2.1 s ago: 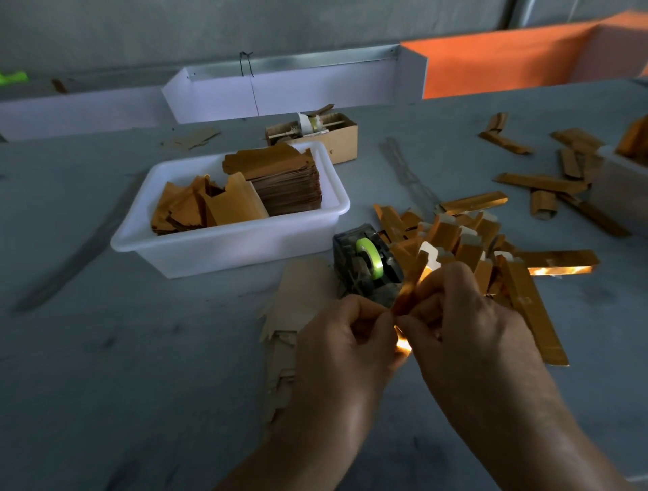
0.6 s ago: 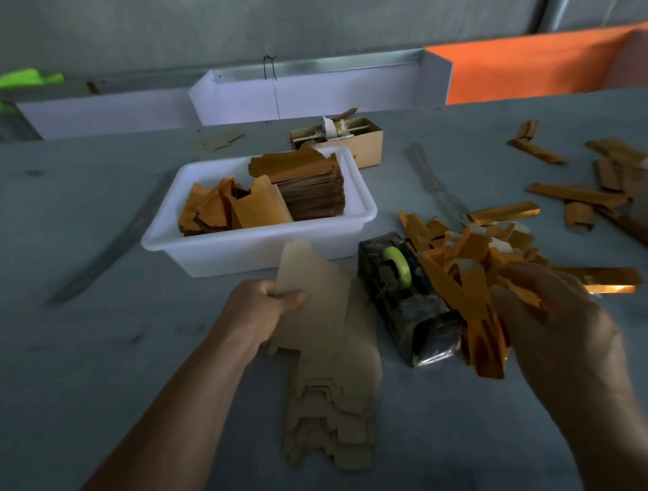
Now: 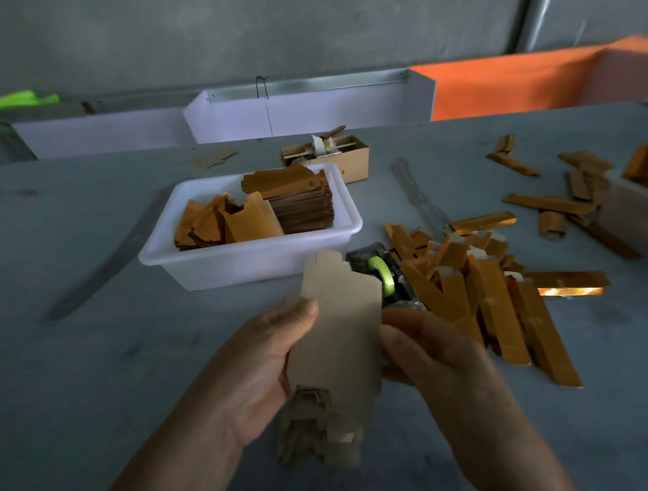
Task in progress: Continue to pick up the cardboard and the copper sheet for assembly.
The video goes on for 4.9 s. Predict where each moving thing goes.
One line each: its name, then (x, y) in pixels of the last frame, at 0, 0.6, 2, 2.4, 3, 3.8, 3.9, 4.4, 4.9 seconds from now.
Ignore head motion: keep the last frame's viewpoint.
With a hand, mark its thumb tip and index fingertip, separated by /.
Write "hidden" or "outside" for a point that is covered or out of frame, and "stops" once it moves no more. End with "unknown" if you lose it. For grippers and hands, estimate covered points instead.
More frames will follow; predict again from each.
copper foil carton sleeve: (337, 329) (350, 332) (368, 369) (381, 334) (355, 314) (396, 320) (395, 320) (400, 315) (409, 317)
left hand: (317, 308)/(347, 313) (369, 340)/(350, 321) (360, 350)/(363, 337) (369, 388)/(366, 377) (337, 313)/(345, 326) (384, 308)/(387, 318) (383, 309)/(386, 318) (387, 304)/(392, 316) (398, 305)/(401, 316)
right hand: (378, 333)/(370, 318) (375, 350)/(374, 343) (365, 339)/(359, 332) (364, 332)/(354, 332) (436, 280)/(428, 281) (408, 299)/(400, 310) (420, 297)/(407, 305) (418, 321)/(423, 334) (423, 337)/(422, 348)

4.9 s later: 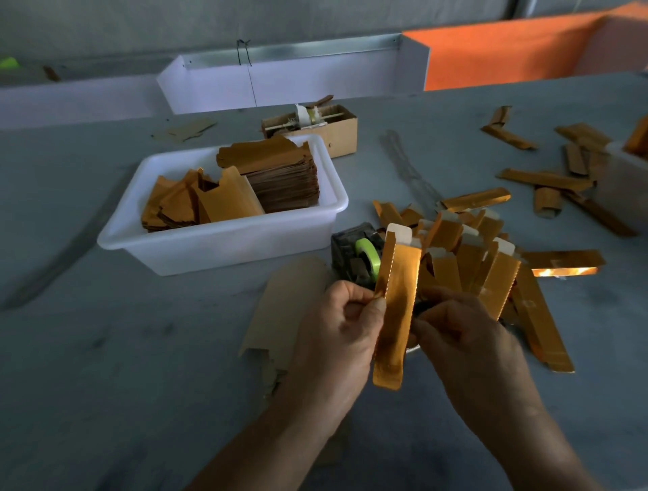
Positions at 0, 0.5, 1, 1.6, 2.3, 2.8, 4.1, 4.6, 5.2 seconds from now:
copper foil carton sleeve: (396, 307) (399, 320) (396, 325) (401, 303) (444, 286) (450, 286) (451, 264) stops
copper foil carton sleeve: (286, 306) (286, 306) (286, 306) (286, 306) (286, 306) (296, 309) (346, 301) (350, 303) (364, 332)
left hand: (384, 292)/(387, 303) (393, 303)/(397, 312) (395, 314)/(405, 317) (386, 310)/(401, 326) (296, 273)/(300, 276) (287, 303)/(269, 301) (356, 319)/(347, 285) (353, 304)/(350, 284) (369, 319)/(387, 315)
right hand: (411, 324)/(410, 336) (412, 325)/(388, 310) (392, 314)/(410, 250) (383, 303)/(425, 254) (443, 272)/(430, 253) (471, 262)/(468, 243) (406, 294)/(377, 288) (362, 314)/(376, 307) (389, 307)/(386, 291)

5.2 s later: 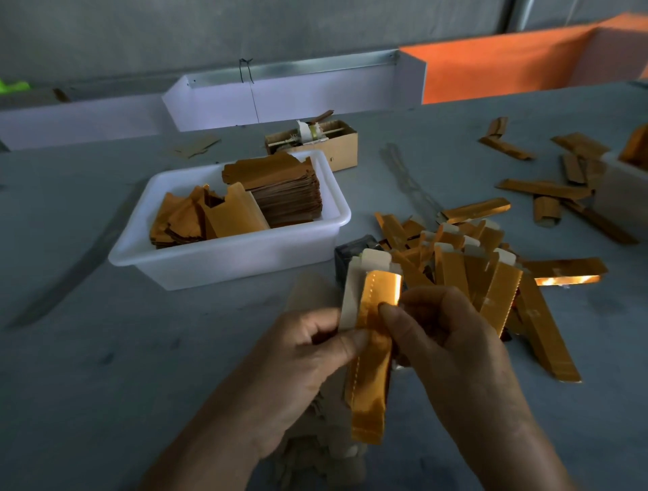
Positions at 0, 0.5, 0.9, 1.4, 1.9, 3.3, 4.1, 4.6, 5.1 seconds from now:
copper foil carton sleeve: (371, 344) (378, 340) (397, 318) (364, 324) (389, 319) (410, 322) (405, 325) (409, 337) (413, 341)
left hand: (375, 331)/(392, 327) (361, 321)/(372, 304) (392, 364)/(389, 372) (351, 315)/(356, 321) (379, 319)/(392, 318) (398, 317)/(406, 320) (398, 315)/(405, 318) (406, 322)/(413, 332) (399, 321)/(414, 339)
right hand: (395, 319)/(391, 303) (384, 309)/(381, 311) (382, 312)/(377, 323) (433, 274)/(419, 283) (397, 306)/(401, 318) (413, 332)/(416, 343) (433, 337)/(410, 321) (404, 326)/(420, 275) (405, 320)/(422, 288)

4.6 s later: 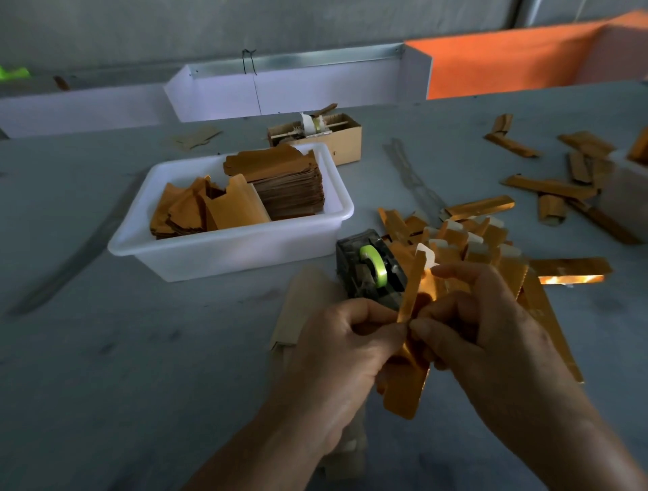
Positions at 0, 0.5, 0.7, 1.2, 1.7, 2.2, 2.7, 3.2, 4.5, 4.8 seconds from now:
copper foil carton sleeve: (413, 332) (417, 337) (425, 312) (419, 322) (409, 320) (494, 283) (495, 270) (470, 269) stops
copper foil carton sleeve: (304, 304) (304, 304) (304, 304) (304, 304) (304, 304) (330, 308) (300, 341) (321, 318) (372, 335) (374, 354)
left hand: (409, 318)/(416, 327) (402, 316)/(417, 334) (402, 322)/(413, 336) (405, 317)/(417, 329) (395, 312)/(405, 318) (338, 310)/(331, 270) (295, 331)/(260, 290) (286, 297)/(294, 292) (375, 324)/(391, 319) (372, 332)/(380, 323)
right hand: (407, 321)/(426, 270) (408, 315)/(427, 283) (398, 307)/(439, 288) (412, 319)/(401, 303) (408, 327)/(394, 310) (486, 258)/(481, 265) (493, 284)/(501, 261) (430, 295)/(421, 274) (406, 325)/(395, 299) (384, 321)/(371, 325)

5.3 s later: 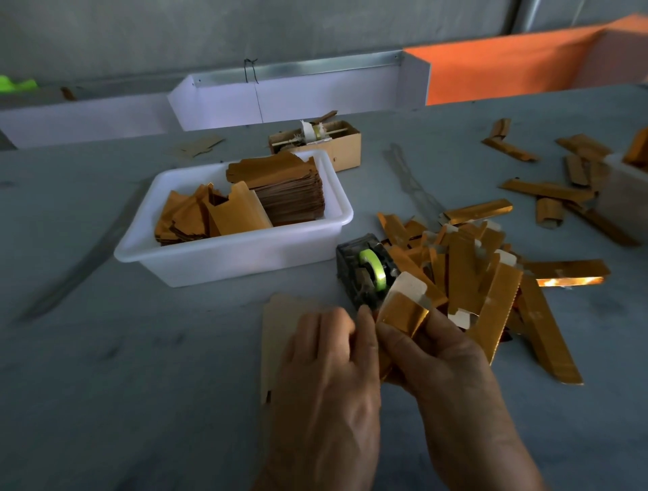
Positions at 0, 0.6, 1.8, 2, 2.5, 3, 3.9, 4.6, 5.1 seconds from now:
copper foil carton sleeve: (397, 324) (394, 336) (390, 325) (391, 325) (395, 320) (394, 312) (395, 333) (388, 316) (446, 279)
left hand: (361, 370)/(358, 320) (373, 354)/(384, 335) (375, 311)/(378, 322) (377, 312)/(378, 321) (385, 308)/(387, 317) (391, 307)/(390, 311) (388, 316)/(400, 330) (381, 306)/(390, 312) (353, 333)/(332, 285)
right hand: (374, 325)/(374, 327) (390, 320)/(375, 331) (399, 295)/(397, 307) (414, 304)/(414, 321) (412, 326)/(416, 341) (445, 324)/(420, 310) (391, 316)/(402, 266) (387, 312)/(395, 296) (457, 266)/(448, 266)

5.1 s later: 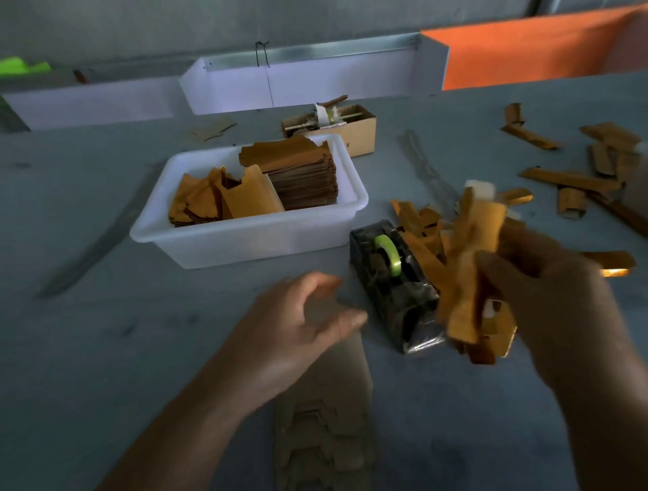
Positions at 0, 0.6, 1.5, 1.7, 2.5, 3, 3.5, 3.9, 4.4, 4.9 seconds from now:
copper foil carton sleeve: (470, 263) (530, 265) hidden hidden hidden hidden hidden hidden hidden hidden
copper foil carton sleeve: (329, 359) (311, 307) (312, 305) (313, 305) (333, 281) (373, 305) (368, 296) (369, 314) (393, 332) (410, 301)
stack of flat cardboard blanks: (324, 405) (326, 352) (323, 359) stops
pile of folded copper sleeves: (481, 289) (481, 289) (490, 258) (498, 251) (505, 250) stops
left hand: (370, 316)/(348, 270) (351, 374)/(327, 287) (316, 312)/(279, 272) (315, 311)/(283, 271) (319, 281)/(326, 274) (394, 302)/(378, 277) (389, 297)/(385, 291) (378, 298)/(392, 305) (393, 313)/(390, 322) (376, 335)/(378, 306)
right hand: (479, 252)/(470, 252) (536, 259)/(538, 243) (445, 306)/(439, 264) (450, 303)/(447, 259) (481, 253)/(469, 234) (393, 310)/(392, 294) (393, 307)/(395, 299) (377, 311)/(378, 302) (406, 299)/(386, 292) (412, 296)/(383, 296)

